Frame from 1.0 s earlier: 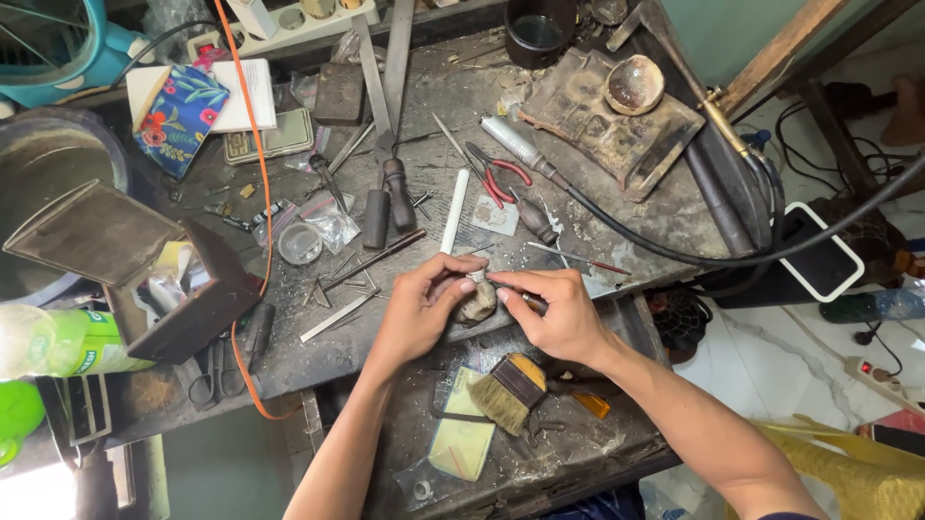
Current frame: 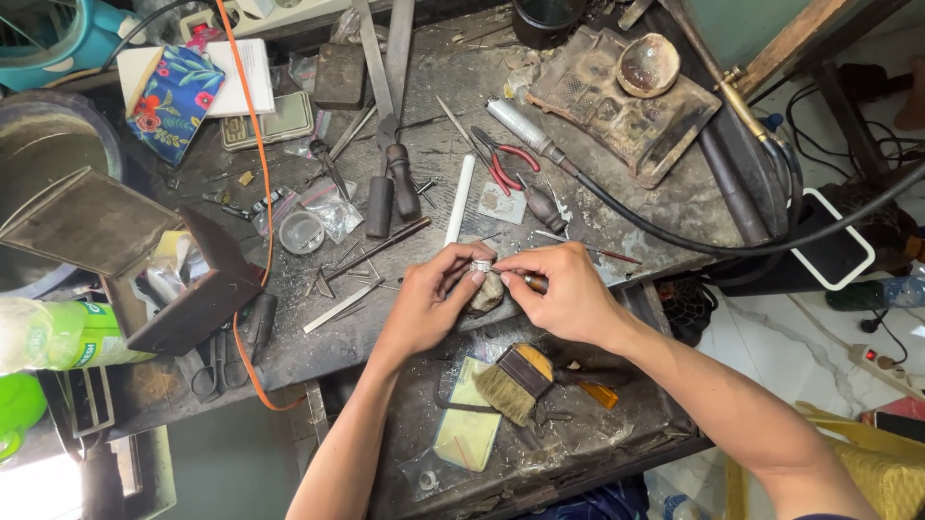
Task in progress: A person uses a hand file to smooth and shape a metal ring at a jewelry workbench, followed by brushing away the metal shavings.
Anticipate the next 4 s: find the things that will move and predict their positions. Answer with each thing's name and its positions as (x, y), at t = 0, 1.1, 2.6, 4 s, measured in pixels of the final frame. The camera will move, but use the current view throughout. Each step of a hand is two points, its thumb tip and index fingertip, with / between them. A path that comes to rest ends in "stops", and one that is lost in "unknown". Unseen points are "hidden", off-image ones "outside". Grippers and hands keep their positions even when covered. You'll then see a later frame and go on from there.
right hand: (508, 275)/(491, 272) (508, 275)/(496, 270) (507, 271)/(496, 277) (508, 285)/(519, 305)

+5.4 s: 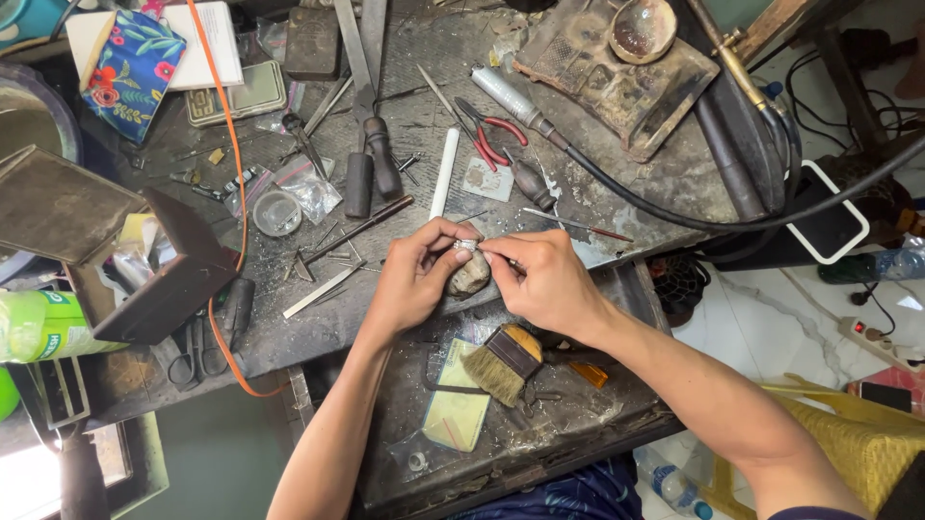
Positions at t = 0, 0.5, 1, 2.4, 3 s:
right hand: (491, 251)/(476, 258) (488, 252)/(499, 275) (493, 269)/(507, 288) (493, 253)/(473, 251) (501, 253)/(500, 273)

